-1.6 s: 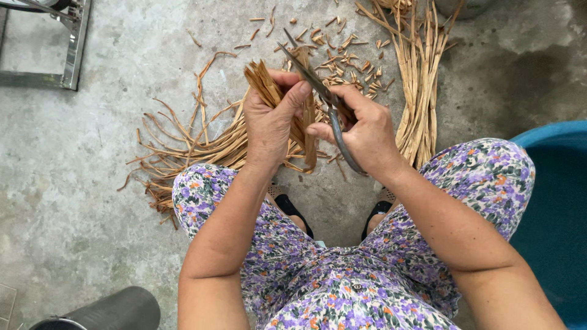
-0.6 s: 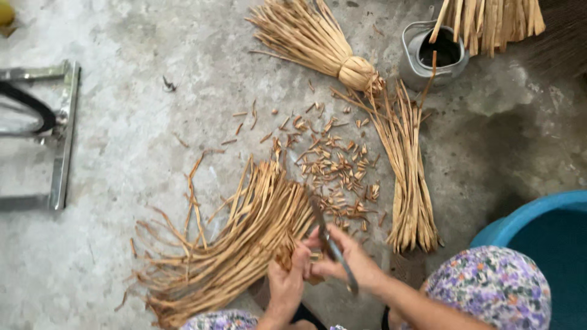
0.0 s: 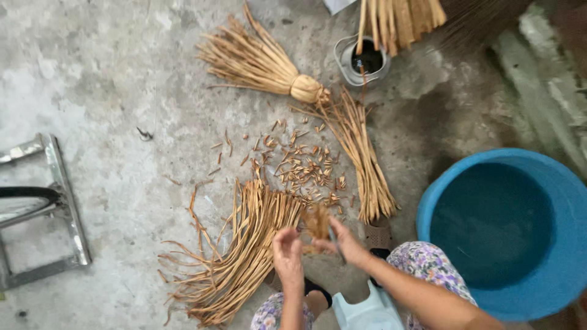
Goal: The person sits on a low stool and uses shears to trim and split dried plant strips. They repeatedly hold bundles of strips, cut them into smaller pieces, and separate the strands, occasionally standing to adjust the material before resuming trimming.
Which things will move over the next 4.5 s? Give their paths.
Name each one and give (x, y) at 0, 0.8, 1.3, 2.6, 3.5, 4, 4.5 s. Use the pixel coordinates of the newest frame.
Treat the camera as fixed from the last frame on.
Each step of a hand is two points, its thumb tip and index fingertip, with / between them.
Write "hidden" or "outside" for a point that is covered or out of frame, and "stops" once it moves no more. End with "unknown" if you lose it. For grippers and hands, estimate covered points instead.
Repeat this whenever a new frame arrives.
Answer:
metal shears: (334, 238) (524, 309) outside outside outside outside hidden
bundle of dried plant strips: (316, 225) (406, 209) (560, 195) outside outside hidden hidden
left hand: (301, 239)/(291, 229) (363, 65)/(384, 76) outside outside outside unknown
right hand: (303, 235)/(305, 205) (476, 305)/(488, 265) outside outside outside unknown

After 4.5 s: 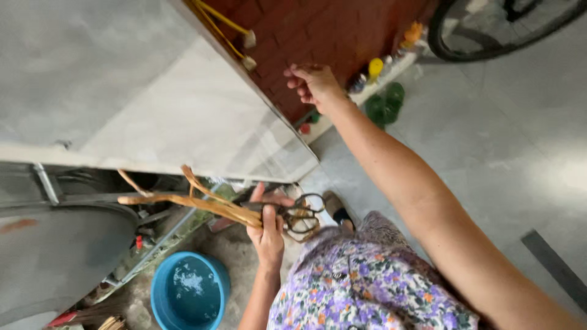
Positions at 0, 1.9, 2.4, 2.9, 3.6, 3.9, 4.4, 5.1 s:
metal shears: (289, 213) (319, 210) (337, 210) (322, 233) (302, 256) (281, 232) (254, 253) outside
bundle of dried plant strips: (238, 215) (263, 222) (305, 217) (294, 249) (276, 281) (261, 307) outside outside
left hand: (270, 206)/(261, 185) (305, 206)/(292, 191) (326, 204)/(311, 188) (301, 234)/(282, 224) (276, 268)/(260, 264) (260, 293)/(243, 299) outside outside

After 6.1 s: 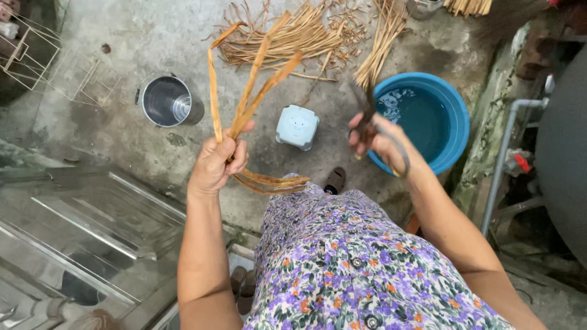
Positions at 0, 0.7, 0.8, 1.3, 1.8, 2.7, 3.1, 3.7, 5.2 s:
metal shears: (374, 124) (328, 80) (326, 71) (319, 78) (322, 15) outside (293, 4) outside (334, 87)
bundle of dried plant strips: (229, 136) (213, 104) (211, 101) (225, 104) (233, 93) outside outside outside hidden
left hand: (228, 141)/(252, 126) (213, 111)/(233, 107) (211, 105)/(230, 103) (216, 112)/(235, 105) (232, 100)/(249, 103) outside outside outside (295, 76)/(294, 76)
right hand: (371, 136)/(351, 120) (312, 98)/(318, 60) (311, 96)/(319, 64) (316, 91)/(305, 76) (306, 38)/(314, 3) outside (286, 15)/(297, 2) outside (338, 94)/(337, 96)

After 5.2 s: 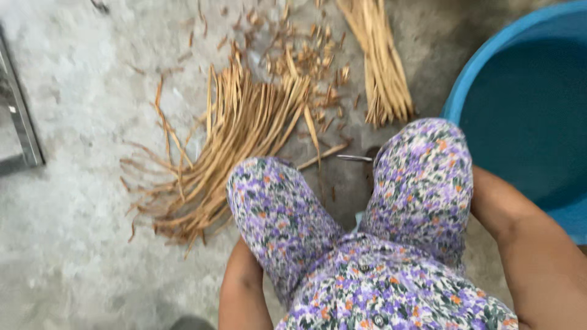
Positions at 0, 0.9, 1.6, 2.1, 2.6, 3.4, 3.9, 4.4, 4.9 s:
metal shears: (361, 159) (381, 139) (392, 150) (384, 148) (374, 138) (461, 51) (349, 53) (327, 56) (378, 41)
bundle of dried plant strips: hidden hidden hidden (282, 139) (269, 108) (168, 127) (313, 60) (305, 63) (315, 71)
left hand: (286, 176)/(283, 174) (290, 153)/(282, 151) (278, 136)/(272, 123) (284, 157)/(279, 150) (274, 156)/(269, 152) (189, 117)/(179, 89) (310, 111)/(305, 102) (319, 61)/(315, 47) (325, 78)/(328, 54)
right hand: (382, 169)/(375, 167) (367, 158)/(361, 159) (390, 161)/(381, 161) (382, 161)/(380, 165) (370, 149)/(368, 151) (427, 59)/(429, 50) (307, 67)/(304, 42) (301, 89)/(307, 52) (338, 66)/(364, 26)

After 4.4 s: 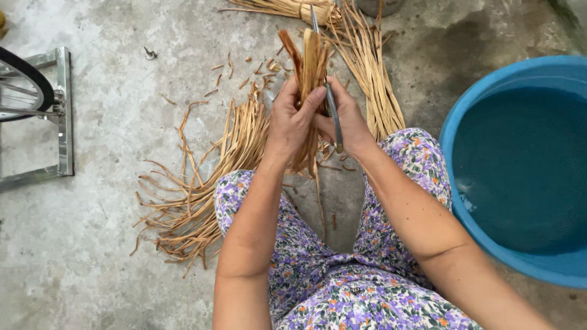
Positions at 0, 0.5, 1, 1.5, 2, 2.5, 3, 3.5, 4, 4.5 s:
metal shears: (328, 87) (370, 74) (367, 78) (332, 105) (356, 84) (374, 73) (380, 72) (353, 103) (321, 99) (319, 102)
bundle of dried plant strips: (309, 92) (317, 97) (275, 101) (265, 101) (282, 104) (312, 113) (298, 108) (285, 107) stops
left hand: (321, 89)/(319, 79) (325, 103)/(329, 85) (297, 95)/(294, 87) (290, 99)/(283, 88) (301, 106)/(307, 98) (330, 133)/(329, 106) (316, 108)/(317, 104) (301, 98)/(301, 91) (308, 102)/(302, 96) (307, 101)/(300, 96)
right hand: (305, 114)/(312, 84) (336, 93)/(358, 63) (344, 95)/(350, 59) (325, 133)/(323, 102) (329, 108)/(337, 81) (339, 97)/(352, 69) (342, 91)/(358, 62) (324, 103)/(335, 78) (304, 127)/(325, 90) (301, 130)/(322, 95)

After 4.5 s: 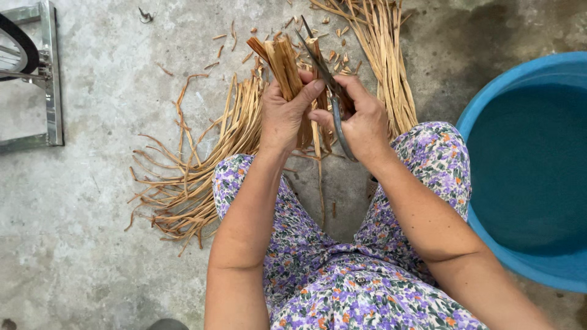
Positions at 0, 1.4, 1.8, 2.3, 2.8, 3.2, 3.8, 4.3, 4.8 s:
metal shears: (330, 87) (354, 75) (377, 62) (375, 66) (330, 85) (330, 84) (351, 74) (379, 60) (385, 60)
bundle of dried plant strips: (293, 90) (305, 93) (320, 102) (308, 98) (291, 92) (290, 92) (297, 93) (322, 108) (315, 110)
left hand: (317, 85)/(310, 78) (327, 85)/(325, 63) (340, 102)/(350, 90) (336, 95)/(333, 86) (312, 78)/(312, 72) (312, 78)/(311, 74) (312, 80)/(317, 75) (347, 125)/(344, 115) (338, 119)/(349, 108)
right hand: (309, 116)/(334, 79) (326, 97)/(341, 74) (342, 87)/(360, 61) (339, 85)/(360, 60) (309, 118)/(330, 77) (308, 116)/(328, 81) (326, 95)/(336, 78) (344, 87)/(355, 59) (348, 86)/(361, 58)

